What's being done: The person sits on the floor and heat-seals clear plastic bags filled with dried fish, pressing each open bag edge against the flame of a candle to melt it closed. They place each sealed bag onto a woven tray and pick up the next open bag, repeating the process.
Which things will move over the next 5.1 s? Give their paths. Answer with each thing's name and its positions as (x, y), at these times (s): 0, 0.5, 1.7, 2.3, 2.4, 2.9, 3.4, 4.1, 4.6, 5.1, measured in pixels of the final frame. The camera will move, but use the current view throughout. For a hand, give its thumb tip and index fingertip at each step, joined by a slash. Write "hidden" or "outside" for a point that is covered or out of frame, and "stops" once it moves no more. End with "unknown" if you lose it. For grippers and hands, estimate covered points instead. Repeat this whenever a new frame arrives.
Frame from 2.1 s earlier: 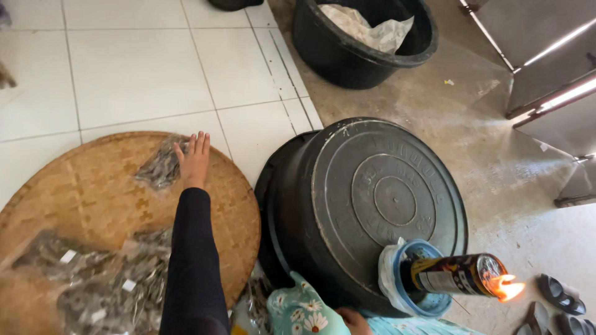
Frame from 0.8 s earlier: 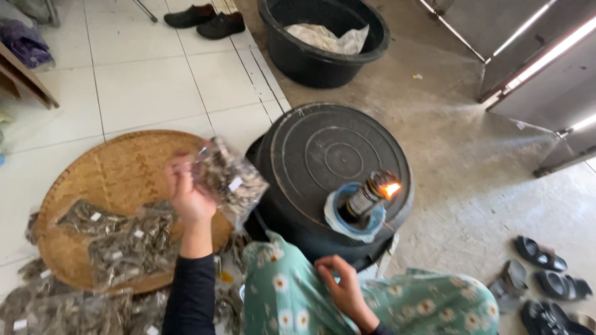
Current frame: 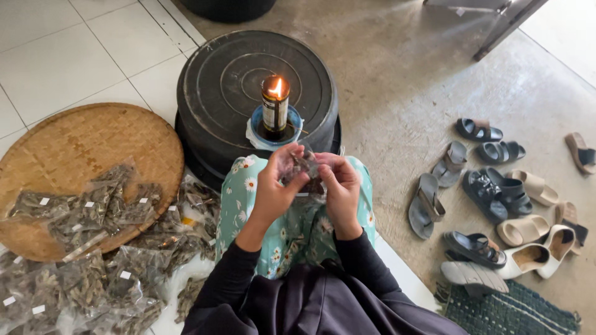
clear plastic bag of dried fish: (304, 172) (304, 201) (304, 251) (297, 247) (298, 246) (295, 241) (294, 243) (296, 248) (306, 252) (301, 260)
left hand: (303, 174)/(291, 147) (298, 188)/(299, 184) (298, 236)/(298, 228) (287, 230)/(289, 229) (288, 229)/(290, 229) (277, 222)/(275, 213) (281, 230)/(282, 218) (276, 239)/(276, 237) (303, 245)/(302, 233) (291, 271)/(282, 270)
right hand: (322, 167)/(321, 164) (314, 191)/(317, 186) (306, 240)/(308, 240) (314, 229)/(310, 226) (314, 230)/(311, 227) (324, 221)/(321, 213) (317, 233)/(316, 221) (317, 237)/(317, 231) (315, 240)/(314, 238) (322, 264)/(317, 260)

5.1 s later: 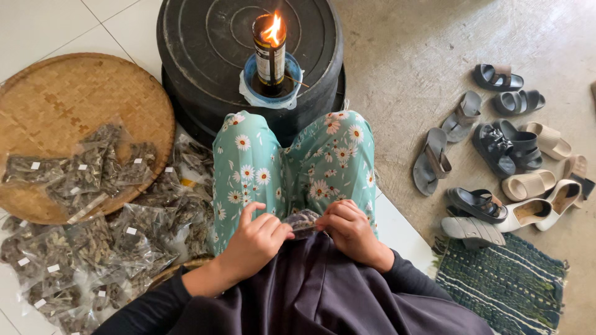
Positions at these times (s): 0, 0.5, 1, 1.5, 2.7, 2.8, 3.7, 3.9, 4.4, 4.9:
clear plastic bag of dried fish: (303, 221) (315, 199) (309, 213) (304, 213) (299, 133) (303, 121) (290, 146) (292, 163) (295, 171) (299, 171)
left hand: (293, 234)/(284, 233) (262, 213)/(255, 212) (302, 215)/(301, 207) (296, 218)/(293, 214) (290, 89)/(285, 91) (290, 83)/(285, 84) (270, 138)/(258, 120) (267, 152)/(267, 143) (266, 173)/(271, 169) (298, 160)/(294, 144)
right hand: (324, 226)/(319, 222) (343, 199)/(340, 197) (323, 206)/(322, 198) (319, 211)/(319, 206) (306, 86)/(297, 86) (304, 75)/(296, 76) (321, 136)/(326, 117) (332, 147)/(329, 141) (327, 162)/(322, 158) (311, 148)/(309, 148)

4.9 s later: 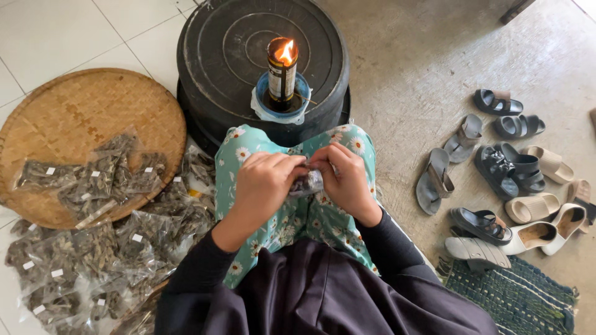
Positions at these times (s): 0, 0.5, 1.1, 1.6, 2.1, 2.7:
clear plastic bag of dried fish: (305, 181) (301, 142) (300, 122) (310, 128) (311, 146) (304, 210)
left hand: (305, 171)/(302, 155) (293, 112)/(290, 110) (291, 118)/(282, 115) (287, 117)/(276, 83) (313, 143)/(308, 141) (294, 194)/(293, 189)
right hand: (318, 160)/(316, 160) (309, 106)/(303, 107) (309, 99)/(305, 98) (335, 119)/(332, 118) (327, 139)/(321, 128) (325, 192)/(319, 187)

